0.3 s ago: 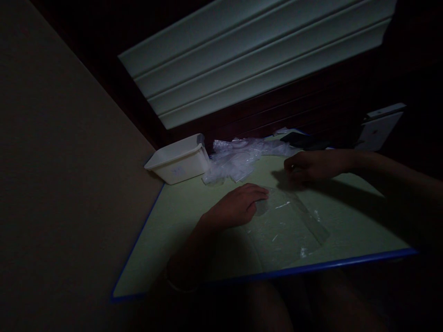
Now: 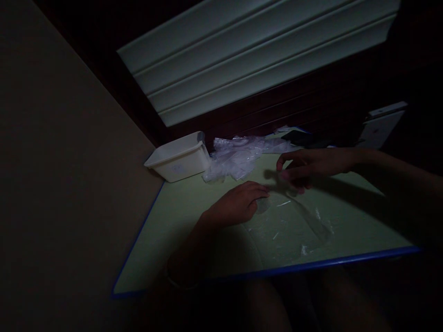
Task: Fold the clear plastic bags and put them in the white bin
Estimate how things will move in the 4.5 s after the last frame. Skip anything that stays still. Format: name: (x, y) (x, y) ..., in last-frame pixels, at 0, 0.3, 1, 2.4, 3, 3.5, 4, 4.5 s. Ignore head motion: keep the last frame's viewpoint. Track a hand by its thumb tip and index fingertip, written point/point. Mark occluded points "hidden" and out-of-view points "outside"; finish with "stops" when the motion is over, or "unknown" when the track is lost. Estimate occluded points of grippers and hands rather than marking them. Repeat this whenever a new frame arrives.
left hand: (255, 202)/(274, 198) (255, 202)/(271, 195) (254, 201)/(272, 180) (256, 202)/(270, 197) stops
right hand: (282, 178)/(281, 178) (276, 172)/(276, 176) (274, 175)/(274, 180) (282, 189)/(284, 186) (284, 187)/(284, 185) (280, 188)/(285, 186) (277, 191)/(286, 188) (277, 192)/(284, 185)

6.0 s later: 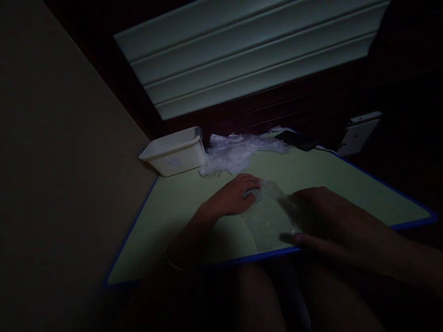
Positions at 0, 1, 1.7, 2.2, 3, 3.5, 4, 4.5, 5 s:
clear plastic bag: (268, 214) (271, 214) (269, 215) (270, 213) (263, 214) (266, 219) (264, 203) (264, 205) (263, 210)
left hand: (253, 196)/(264, 189) (253, 197)/(264, 189) (253, 197)/(265, 189) (248, 187)/(249, 180) (249, 188)/(252, 181) (265, 211)/(265, 213) (273, 241)/(275, 222) (292, 275)/(294, 228) (294, 299)/(297, 242)
right hand: (300, 234)/(294, 201) (321, 237)/(323, 239) (302, 223)/(281, 203) (260, 167)/(258, 168) (265, 180)/(260, 176) (264, 185)/(257, 175) stops

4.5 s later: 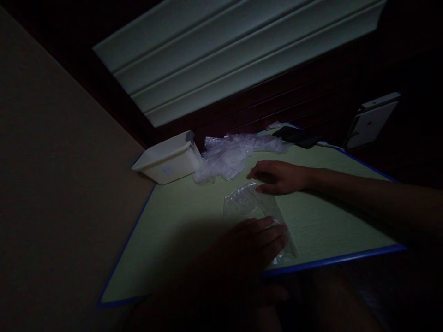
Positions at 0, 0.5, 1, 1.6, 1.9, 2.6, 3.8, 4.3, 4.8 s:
clear plastic bag: (260, 213) (259, 219) (259, 221) (260, 214) (259, 217) (259, 218) (261, 218) (265, 229) (264, 231)
left hand: (290, 300)/(293, 241) (292, 331)/(297, 259) outside/(307, 274) (299, 303)/(297, 242) (297, 311)/(296, 250) (295, 315)/(300, 260) (296, 315)/(304, 256) (253, 214)/(254, 203) (251, 216)/(254, 203)
right hand: (260, 190)/(251, 180) (260, 190)/(251, 179) (260, 190)/(251, 180) (260, 190)/(252, 180) (258, 189)/(251, 179) (259, 193)/(251, 180) (256, 196)/(249, 179) (258, 197)/(249, 178) (261, 199)/(248, 177)

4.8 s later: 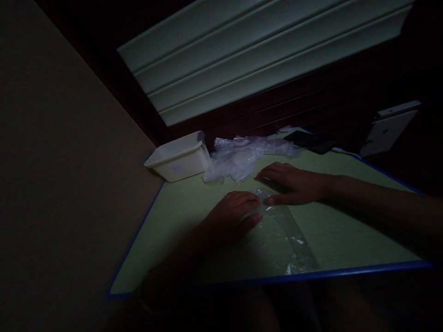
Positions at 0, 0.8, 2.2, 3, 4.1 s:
left hand: (260, 219)/(263, 206) (261, 223)/(266, 204) (260, 224)/(267, 205) (263, 225)/(267, 204) (265, 226)/(269, 203)
right hand: (271, 202)/(257, 179) (277, 193)/(263, 178) (292, 221)/(260, 182) (278, 195)/(283, 197) (264, 192)/(266, 185)

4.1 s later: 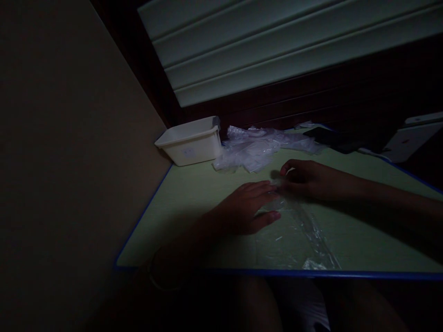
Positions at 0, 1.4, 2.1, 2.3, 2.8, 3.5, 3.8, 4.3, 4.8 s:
clear plastic bag: (292, 230) (268, 191) (276, 198) (284, 211) (288, 214) (275, 202) stops
left hand: (278, 220)/(283, 198) (252, 171)/(249, 174) (254, 183)/(253, 181) (260, 189)/(260, 187) (272, 181)/(271, 181) (261, 184)/(256, 183) (264, 189)/(256, 183) (259, 185)/(252, 183) (261, 190)/(257, 178)
right hand: (280, 186)/(281, 179) (287, 178)/(287, 184) (289, 175)/(284, 184) (287, 178)/(281, 190) (281, 188)/(283, 195) (279, 178)/(276, 182) (279, 181)/(278, 184) (286, 190)/(282, 188) (286, 193)/(285, 188)

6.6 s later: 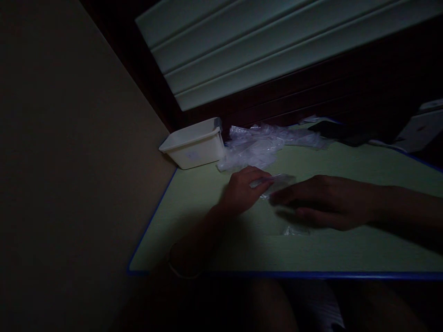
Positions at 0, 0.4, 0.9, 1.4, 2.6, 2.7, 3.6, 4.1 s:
clear plastic bag: (275, 206) (279, 210) (277, 213) (276, 214) (275, 224) (276, 224) (275, 220) (272, 223)
left hand: (274, 182)/(274, 180) (274, 188)/(276, 186) (277, 201)/(277, 186) (264, 198)/(266, 190) (250, 237)/(266, 197) (252, 233)/(266, 196) (354, 326)/(306, 251) (367, 322)/(313, 251)
right hand: (302, 213)/(279, 206) (293, 200)/(284, 184) (286, 196)/(280, 191) (289, 197)/(282, 192) (307, 226)/(280, 213) (307, 229)/(279, 213) (297, 213)/(287, 209) (299, 230)/(294, 229)

